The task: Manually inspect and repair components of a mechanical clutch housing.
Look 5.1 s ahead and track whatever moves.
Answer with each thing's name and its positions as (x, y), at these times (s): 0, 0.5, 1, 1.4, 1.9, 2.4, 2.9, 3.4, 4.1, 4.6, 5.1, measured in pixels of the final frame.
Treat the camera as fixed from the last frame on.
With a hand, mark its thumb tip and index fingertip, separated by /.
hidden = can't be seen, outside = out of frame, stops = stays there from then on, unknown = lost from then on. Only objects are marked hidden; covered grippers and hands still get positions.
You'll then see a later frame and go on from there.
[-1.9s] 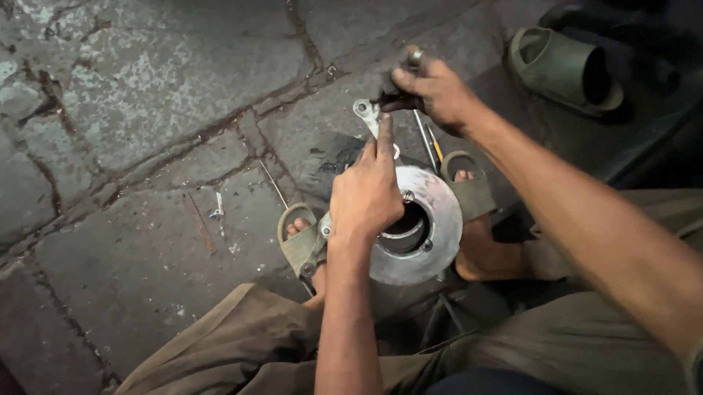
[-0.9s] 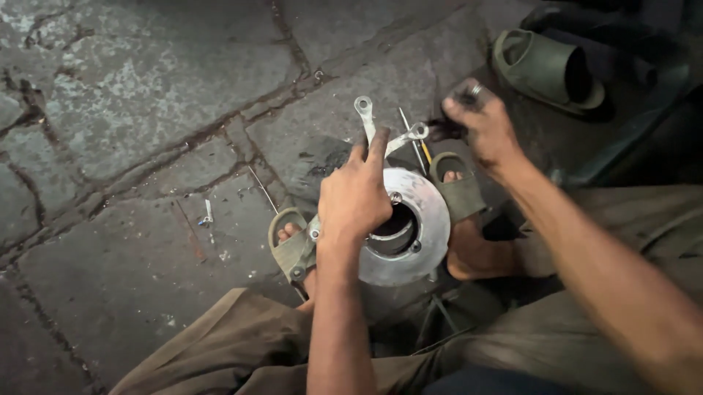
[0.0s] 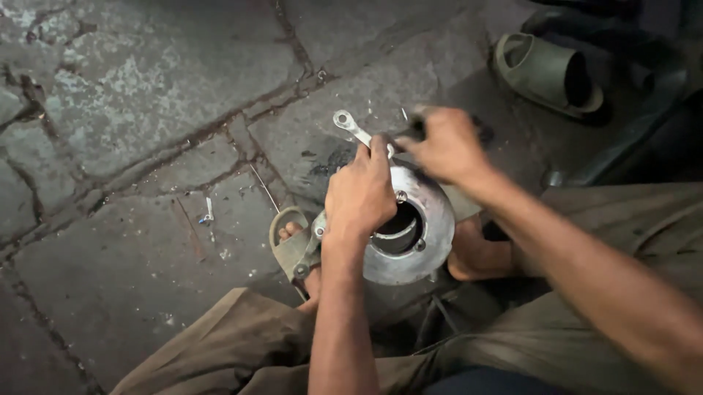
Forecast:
round metal clutch plate with link arms: (394, 225) (394, 224) (394, 223) (396, 220) (393, 222) (397, 218) (395, 213) (398, 216) (396, 193) (384, 194) (362, 241)
dark folded piece of sandpaper: (415, 129) (436, 119) (417, 129) (441, 110) (470, 104) (442, 172) (451, 178) (463, 223) (478, 156) (455, 164) (643, 105)
left hand: (379, 178)/(377, 144) (380, 179)/(381, 141) (381, 180)/(380, 146) (382, 176)/(380, 147) (382, 180)/(384, 144) (380, 179)/(379, 138) (383, 176)/(382, 127) (382, 178)/(385, 127) (370, 180)/(326, 125) (425, 221)/(403, 200) (368, 226)/(368, 233)
right hand: (401, 131)/(415, 115) (415, 132)/(432, 111) (403, 141)/(421, 124) (421, 125)/(438, 105) (438, 115)/(451, 113) (427, 183)/(436, 165) (439, 193)/(451, 172) (446, 229)/(456, 195) (473, 143)/(472, 151) (459, 149)/(455, 151) (666, 90)/(636, 86)

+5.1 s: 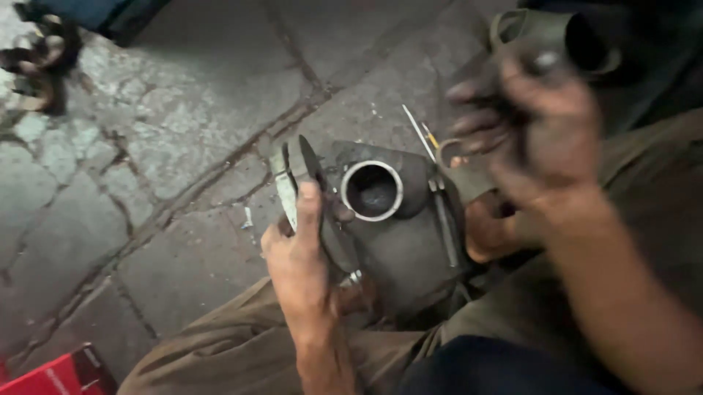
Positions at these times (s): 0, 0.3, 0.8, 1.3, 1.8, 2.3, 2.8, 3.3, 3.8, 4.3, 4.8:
round metal clutch plate with link arms: (316, 208) (330, 206) (377, 184) (387, 207) (386, 211) (384, 206) (370, 203) (369, 209) (374, 212) (377, 211) (379, 205)
dark folded piece of sandpaper: (494, 88) (532, 91) (565, 76) (565, 68) (578, 70) (561, 88) (430, 178) (391, 236) (394, 204) (403, 212) (409, 223)
left hand: (312, 194)/(328, 206) (275, 184)/(319, 180) (327, 162)/(365, 165) (344, 191)/(380, 199) (333, 201)/(369, 190) (338, 188)/(376, 189) (329, 186)/(380, 187) (338, 189)/(381, 199) (343, 188)/(386, 199) stops
right hand: (503, 75)/(488, 75) (560, 68)/(547, 67) (593, 53)/(582, 61) (593, 48)/(585, 56) (602, 53)/(592, 68) (588, 68)/(583, 69) (405, 186)/(405, 183) (365, 228)/(375, 221) (376, 205)/(389, 194) (382, 203)/(385, 202) (384, 224)/(394, 214)

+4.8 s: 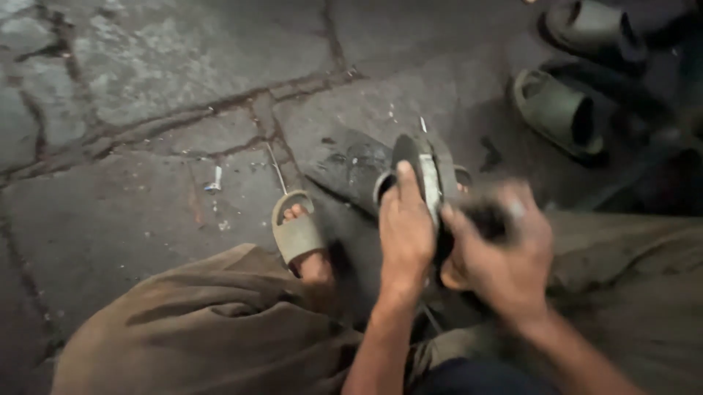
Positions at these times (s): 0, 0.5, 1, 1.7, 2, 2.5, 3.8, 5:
round metal clutch plate with link arms: (429, 195) (426, 198) (433, 197) (422, 196) (421, 197) (430, 197) (424, 203) (427, 211)
dark folded piece of sandpaper: (483, 219) (471, 152) (477, 233) (458, 227) (462, 208) (466, 228) (474, 146) (443, 115)
left hand: (401, 165)/(434, 191) (404, 164)/(438, 194) (403, 166)/(436, 190) (398, 165)/(430, 186) (397, 162)/(434, 182) (401, 177)/(443, 183) (404, 184)/(436, 201) (402, 190)/(434, 212)
right hand: (449, 216)/(468, 207) (443, 149)/(461, 148) (443, 222)/(457, 213) (434, 213)/(452, 207) (430, 199)/(449, 193) (435, 215)/(452, 205) (435, 146)/(451, 141) (418, 133)/(430, 145)

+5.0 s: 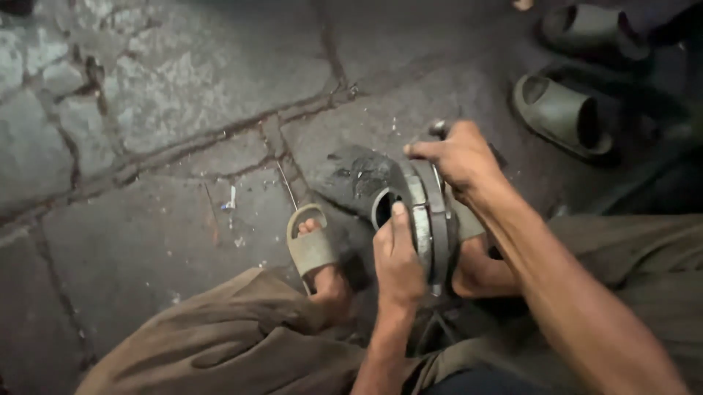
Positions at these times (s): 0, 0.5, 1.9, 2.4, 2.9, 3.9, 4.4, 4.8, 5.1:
round metal clutch plate with link arms: (424, 225) (427, 198) (471, 204) (422, 213) (419, 206) (430, 194) (431, 194) (429, 194) (411, 193)
dark folded piece of sandpaper: (438, 132) (461, 144) (485, 163) (492, 178) (498, 171) (413, 212) (418, 180) (414, 156) (406, 149)
left hand: (399, 205)/(431, 226) (434, 204)/(412, 195) (391, 181)/(444, 173) (342, 195)/(390, 187) (340, 194)/(367, 175) (364, 168)/(395, 157) (369, 170)/(400, 161) (381, 176)/(386, 157) (379, 155)/(390, 142)
right hand: (415, 149)/(427, 160) (450, 141)/(448, 135) (511, 159)/(490, 169) (504, 165)/(495, 167) (509, 159)/(508, 158) (427, 226)/(395, 200) (436, 198)/(402, 171) (433, 176)/(402, 168) (417, 168)/(395, 151)

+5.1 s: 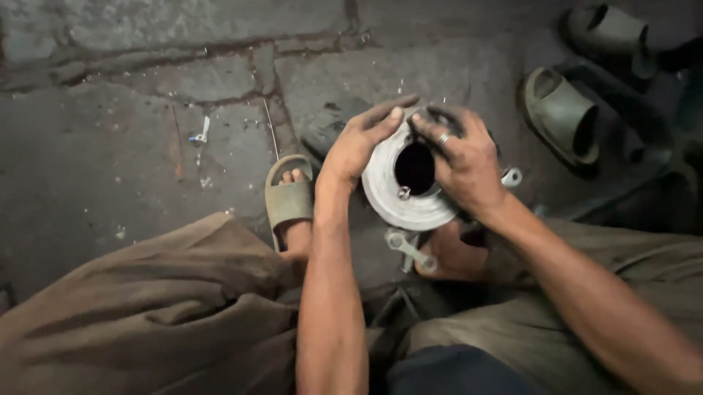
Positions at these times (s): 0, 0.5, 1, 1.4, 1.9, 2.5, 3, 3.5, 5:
round metal clutch plate with link arms: (417, 169) (425, 158) (426, 153) (428, 158) (433, 161) (430, 164) (433, 158) (434, 156) (441, 152)
dark folded piece of sandpaper: (426, 118) (481, 191) (482, 143) (490, 172) (486, 202) (489, 205) (496, 196) (468, 213) (453, 206)
left hand: (395, 118)/(409, 106) (408, 121)/(392, 96) (407, 121)/(396, 99) (412, 121)/(398, 98) (412, 121)/(399, 99) (415, 121)/(404, 99) (416, 120)/(405, 100) (413, 117)/(400, 95) (418, 118)/(406, 98)
right hand: (431, 142)/(415, 117) (481, 210)/(460, 182) (484, 181)/(470, 146) (481, 199)/(467, 158) (486, 223)/(466, 191) (484, 224)/(474, 188) (490, 227)/(475, 195) (461, 240)/(447, 208) (471, 238)/(435, 214)

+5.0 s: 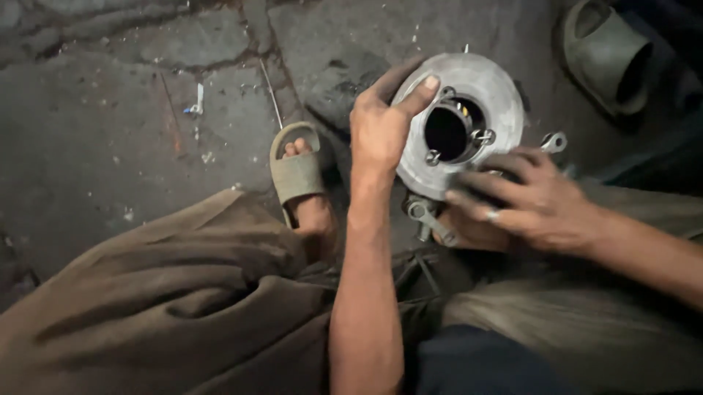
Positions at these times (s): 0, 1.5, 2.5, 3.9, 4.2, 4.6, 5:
round metal clutch plate with link arms: (455, 127) (461, 125) (457, 140) (459, 135) (466, 131) (438, 140) (436, 126)
dark folded piece of sandpaper: (470, 187) (464, 185) (441, 207) (464, 82) (435, 106) (395, 118) (393, 100)
left hand: (427, 89)/(412, 66) (432, 82)/(418, 60) (421, 80)/(428, 53) (400, 64)/(431, 66) (414, 79)/(434, 64) (372, 92)/(393, 73) (411, 146)/(360, 110)
right hand: (490, 220)/(450, 196) (470, 230)/(441, 197) (443, 243)/(428, 201) (462, 144)/(422, 108) (450, 143)/(421, 106) (415, 162)/(382, 123) (421, 143)/(387, 105)

